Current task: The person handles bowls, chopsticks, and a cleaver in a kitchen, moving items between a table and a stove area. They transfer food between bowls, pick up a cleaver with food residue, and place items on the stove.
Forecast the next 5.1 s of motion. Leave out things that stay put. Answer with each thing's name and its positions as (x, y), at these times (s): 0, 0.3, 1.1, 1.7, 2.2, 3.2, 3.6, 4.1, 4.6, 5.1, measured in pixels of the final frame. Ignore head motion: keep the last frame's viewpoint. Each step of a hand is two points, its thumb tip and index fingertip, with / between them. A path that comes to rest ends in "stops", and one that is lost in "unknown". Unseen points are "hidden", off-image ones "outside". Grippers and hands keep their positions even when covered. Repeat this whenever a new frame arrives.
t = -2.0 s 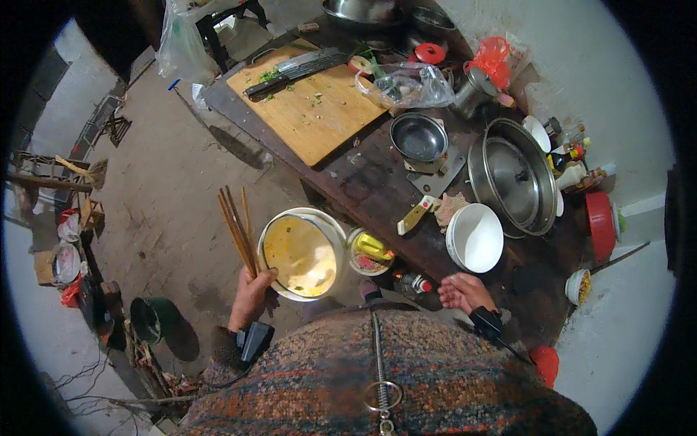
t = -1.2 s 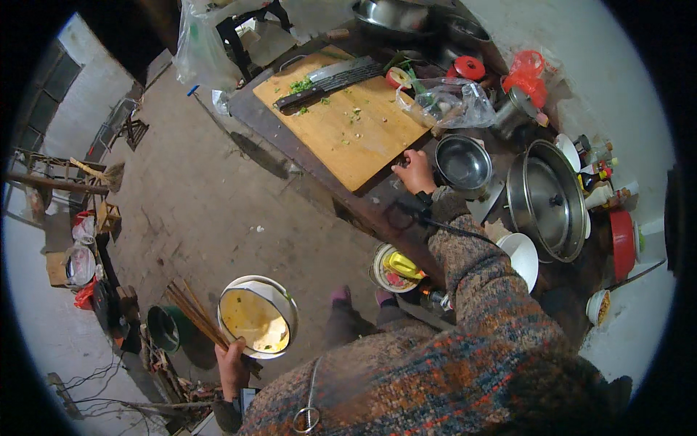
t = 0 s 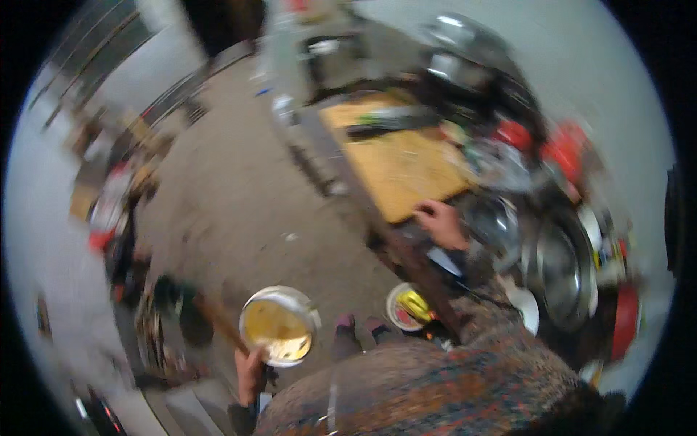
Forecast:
stack of white bowls with yellow residue: (278, 326) (286, 328) (302, 329) (216, 367) (205, 376) (185, 384) (113, 424) hidden (107, 433) (141, 423)
bunch of wooden chopsticks: (222, 325) (228, 311) (251, 291) (183, 357) (179, 378) (186, 421) outside hidden hidden (128, 423)
left hand: (259, 348)/(264, 338) (259, 343)/(262, 333) (265, 346)/(275, 332) (213, 392)/(212, 379) (205, 400)/(200, 387) (209, 405)/(214, 402) outside outside outside outside/(152, 433)
right hand: (422, 217)/(420, 212) (451, 253)/(449, 246) (466, 259)/(462, 250) (309, 207)/(303, 202) (276, 195)/(271, 190) (159, 223)/(156, 227) (107, 259)/(107, 263) (84, 279)/(83, 282) (79, 294)/(79, 296) (81, 299)/(83, 299)

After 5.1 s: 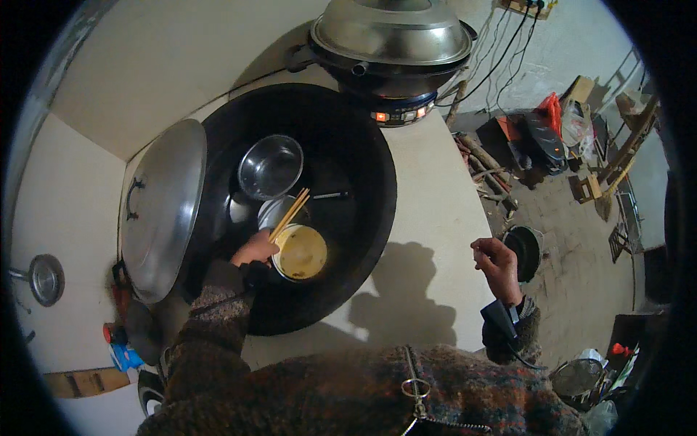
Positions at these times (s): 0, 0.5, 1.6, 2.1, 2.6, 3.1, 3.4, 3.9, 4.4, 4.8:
stack of white bowls with yellow residue: (300, 253) (304, 256) (316, 267) stops
bunch of wooden chopsticks: (286, 218) (281, 211) (241, 220) (285, 238) (291, 275) stops
left hand: (277, 248)/(278, 238) (277, 242)/(275, 237) (252, 257)/(252, 239) (270, 257)/(267, 235) (102, 257)/(99, 229) unknown
right hand: (476, 253)/(474, 248) (484, 212)/(481, 201) (431, 77)/(423, 69) (439, 97)/(434, 87) (441, 111)/(433, 90) unknown

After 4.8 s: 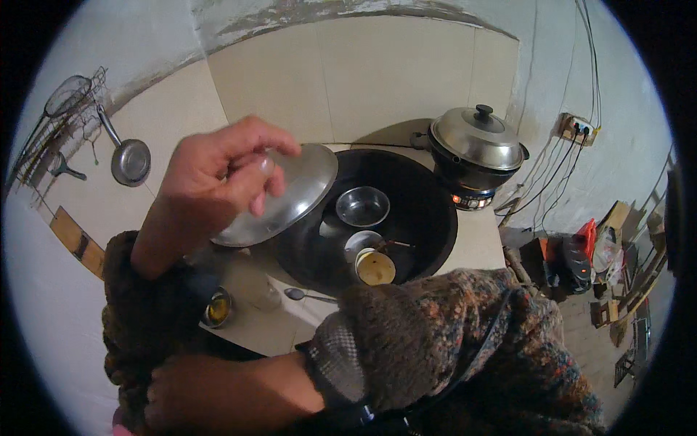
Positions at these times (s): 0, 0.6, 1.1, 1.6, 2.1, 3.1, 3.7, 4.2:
left hand: (261, 166)/(288, 155) (212, 52)/(260, 23) (208, 65)/(241, 19) (292, 47)/(321, 2) (278, 39)/(288, 21) (241, 88)/(251, 66) (233, 96)/(250, 65) (399, 179)/(410, 145)
right hand: (182, 424)/(162, 417) (208, 418)/(191, 406) (318, 148)/(279, 106) (395, 100)/(363, 86) (365, 177)/(354, 150) (322, 241)/(325, 157) (319, 276)/(327, 165) (465, 98)/(447, 88)

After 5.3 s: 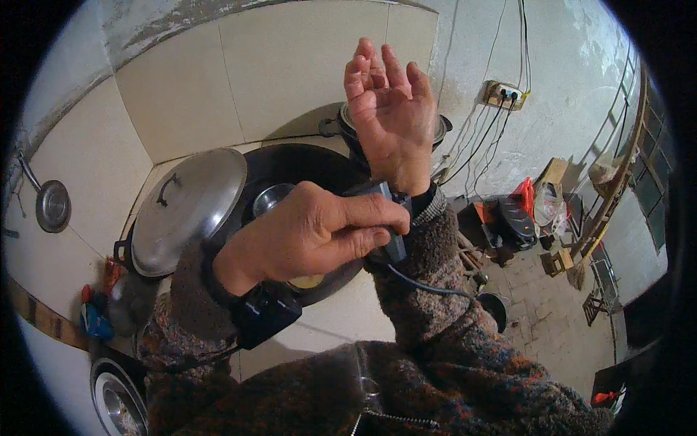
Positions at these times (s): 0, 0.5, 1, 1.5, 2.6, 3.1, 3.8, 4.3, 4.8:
left hand: (385, 242)/(403, 224) (240, 117)/(267, 83) unknown
right hand: (409, 66)/(381, 49) (398, 86)/(372, 81) unknown

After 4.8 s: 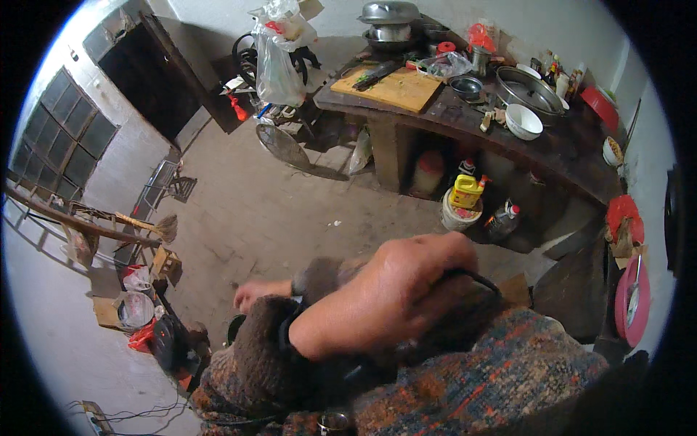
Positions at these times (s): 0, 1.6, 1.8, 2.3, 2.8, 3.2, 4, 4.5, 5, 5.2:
stack of clean white bowls: (524, 121) (524, 121) (524, 121) (524, 121) (524, 121) (524, 121) (524, 121) (529, 133) (539, 137) (544, 146)
beige dishcloth: (499, 116) (499, 116) (499, 116) (499, 116) (499, 116) (499, 116) (499, 116) (499, 116) (499, 116) (513, 122)
left hand: (459, 291)/(467, 272) (523, 404)/(562, 373) (512, 419)/(555, 393) (47, 235)/(37, 166) (153, 299)/(155, 280) (257, 265)/(255, 256) (323, 138)/(322, 129) (412, 76)/(410, 72) (480, 109)/(485, 104) (502, 134)/(512, 121)
right hand: (290, 243)/(273, 234) (303, 224)/(258, 196) (369, 225)/(320, 199) (145, 258)/(129, 201) (319, 232)/(297, 216) (500, 173)/(493, 165) (524, 169)/(523, 173) (535, 153)/(527, 161) (540, 170)/(535, 171) (544, 180)/(542, 184)

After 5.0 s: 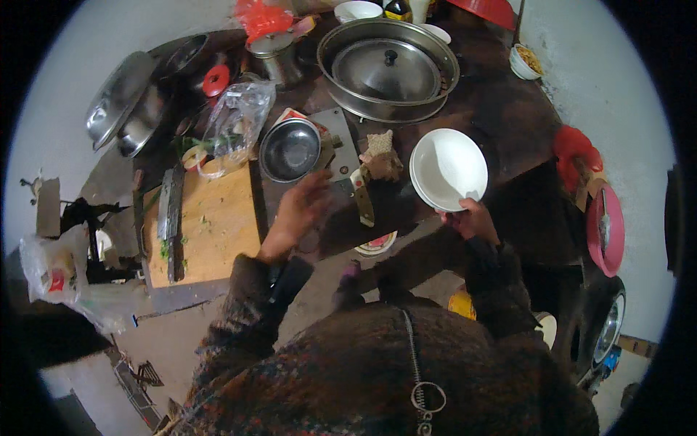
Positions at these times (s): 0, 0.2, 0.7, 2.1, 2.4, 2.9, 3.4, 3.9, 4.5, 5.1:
stack of clean white bowls: (449, 169) (463, 185) (474, 195) (445, 160) stops
beige dishcloth: (380, 155) (384, 152) (404, 186) (270, 228) (285, 220) (397, 195) (334, 118) (401, 208) (524, 385) (535, 435)
cleaver with a cream and gold handle: (344, 156) (344, 156) (344, 156) (344, 152) (362, 162) (362, 153) (399, 200) (450, 234) (582, 394) (576, 431)
left hand: (328, 201)/(328, 173) (379, 186)/(381, 148) (392, 193)/(408, 179) (269, 245)/(272, 226) (281, 232)/(285, 216) (377, 228)/(402, 204) (323, 147)/(327, 115) (388, 195)/(423, 178) (514, 384)/(523, 379) (533, 428)/(541, 425)
right hand: (462, 202)/(448, 193) (475, 220)/(467, 207) (480, 230)/(471, 215) (375, 193)/(375, 185) (406, 218)/(405, 205) (418, 252)/(418, 220) (437, 277)/(436, 244) (447, 322)/(453, 298) (522, 413)/(529, 403) outside

